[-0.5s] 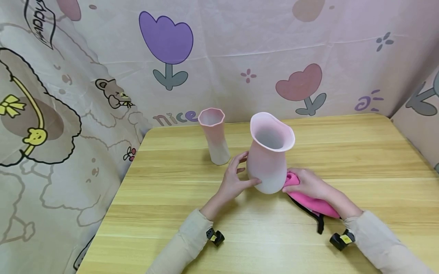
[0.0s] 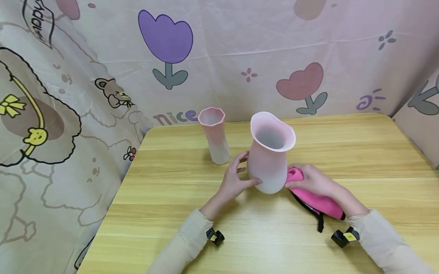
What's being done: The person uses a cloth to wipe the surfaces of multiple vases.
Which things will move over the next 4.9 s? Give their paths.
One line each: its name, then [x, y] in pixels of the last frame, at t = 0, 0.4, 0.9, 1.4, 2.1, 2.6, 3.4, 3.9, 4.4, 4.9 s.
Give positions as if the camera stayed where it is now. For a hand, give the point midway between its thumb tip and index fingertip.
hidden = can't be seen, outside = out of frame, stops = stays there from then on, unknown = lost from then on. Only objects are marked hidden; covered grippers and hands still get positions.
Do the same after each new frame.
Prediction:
pink cloth with black trim: [313, 198] [309, 179] [304, 166] [306, 159] [323, 163] [322, 168] [314, 175] [312, 158] [306, 160] [308, 180]
left hand: [252, 166] [252, 167] [251, 166] [251, 166] [261, 169] [265, 164] [257, 166] [253, 170] stops
right hand: [281, 180] [285, 160] [287, 146] [293, 138] [317, 140] [316, 145] [304, 154] [302, 138] [293, 139] [289, 160]

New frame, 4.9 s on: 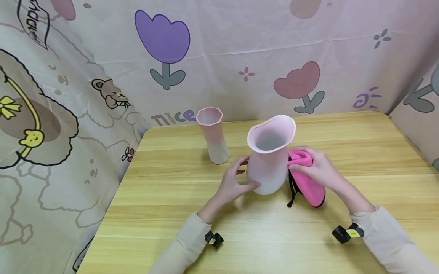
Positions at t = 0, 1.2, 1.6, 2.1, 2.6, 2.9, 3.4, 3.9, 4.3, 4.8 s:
pink cloth with black trim: [306, 178] [313, 193] [307, 174] [305, 164] [309, 152] [307, 154] [304, 170] [311, 188] [309, 197] [311, 186]
right hand: [287, 159] [285, 171] [288, 154] [290, 141] [300, 128] [297, 129] [287, 147] [285, 168] [280, 181] [287, 165]

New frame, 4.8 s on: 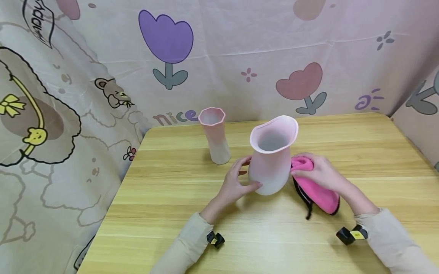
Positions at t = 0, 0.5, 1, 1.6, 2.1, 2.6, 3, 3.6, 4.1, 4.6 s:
large pink and white vase with wavy rim: [271, 159] [271, 159] [271, 159] [271, 159] [271, 158] [275, 147] [280, 138] [283, 126] stops
pink cloth with black trim: [313, 187] [307, 164] [311, 156] [323, 168] [328, 175] [325, 177] [324, 177] [317, 180] stops
right hand: [289, 166] [292, 143] [304, 132] [316, 145] [320, 153] [316, 155] [314, 155] [305, 158] stops

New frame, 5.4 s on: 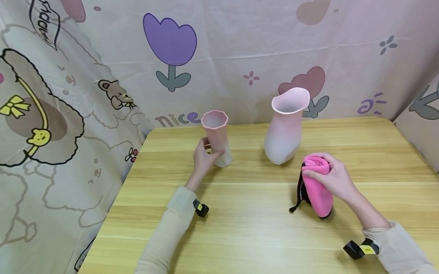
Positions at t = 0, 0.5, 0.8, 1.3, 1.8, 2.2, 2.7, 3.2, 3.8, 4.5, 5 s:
slim pink and white octagonal vase: [218, 139] [234, 151] [245, 161] [255, 170] stops
pink cloth with black trim: [317, 186] [314, 185] [311, 184] [301, 182] [287, 175] [287, 189] [294, 203] [293, 201] [292, 183] [291, 174] [289, 188]
left hand: [213, 145] [228, 157] [239, 167] [249, 175] stops
right hand: [304, 165] [301, 164] [298, 163] [288, 162] [274, 159] [267, 169] [263, 188] [262, 183] [272, 162] [274, 157] [266, 169]

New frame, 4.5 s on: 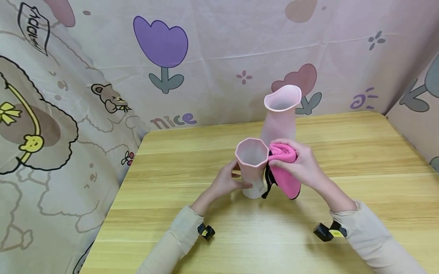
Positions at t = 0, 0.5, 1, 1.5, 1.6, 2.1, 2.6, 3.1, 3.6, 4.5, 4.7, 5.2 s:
pink cloth with black trim: [284, 171] [283, 185] [289, 196] [288, 194] [287, 191] [289, 172] [293, 176] [293, 177] [294, 180] [293, 179] [291, 175] [280, 162]
right hand: [268, 155] [261, 167] [257, 184] [259, 179] [259, 175] [269, 154] [275, 157] [275, 159] [276, 160] [274, 161] [274, 157] [267, 145]

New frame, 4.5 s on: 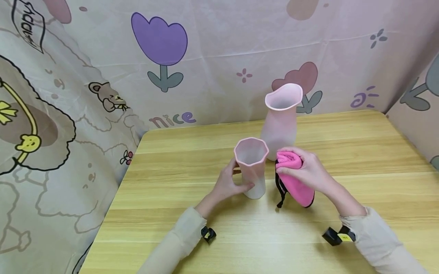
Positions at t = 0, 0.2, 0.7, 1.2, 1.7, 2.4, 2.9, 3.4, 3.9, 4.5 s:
pink cloth with black trim: [294, 179] [292, 175] [282, 162] [283, 183] [291, 197] [290, 195] [286, 175] [285, 170] [285, 187] [293, 195]
right hand: [276, 161] [275, 156] [268, 145] [261, 165] [260, 182] [259, 180] [266, 155] [267, 154] [260, 170] [259, 184]

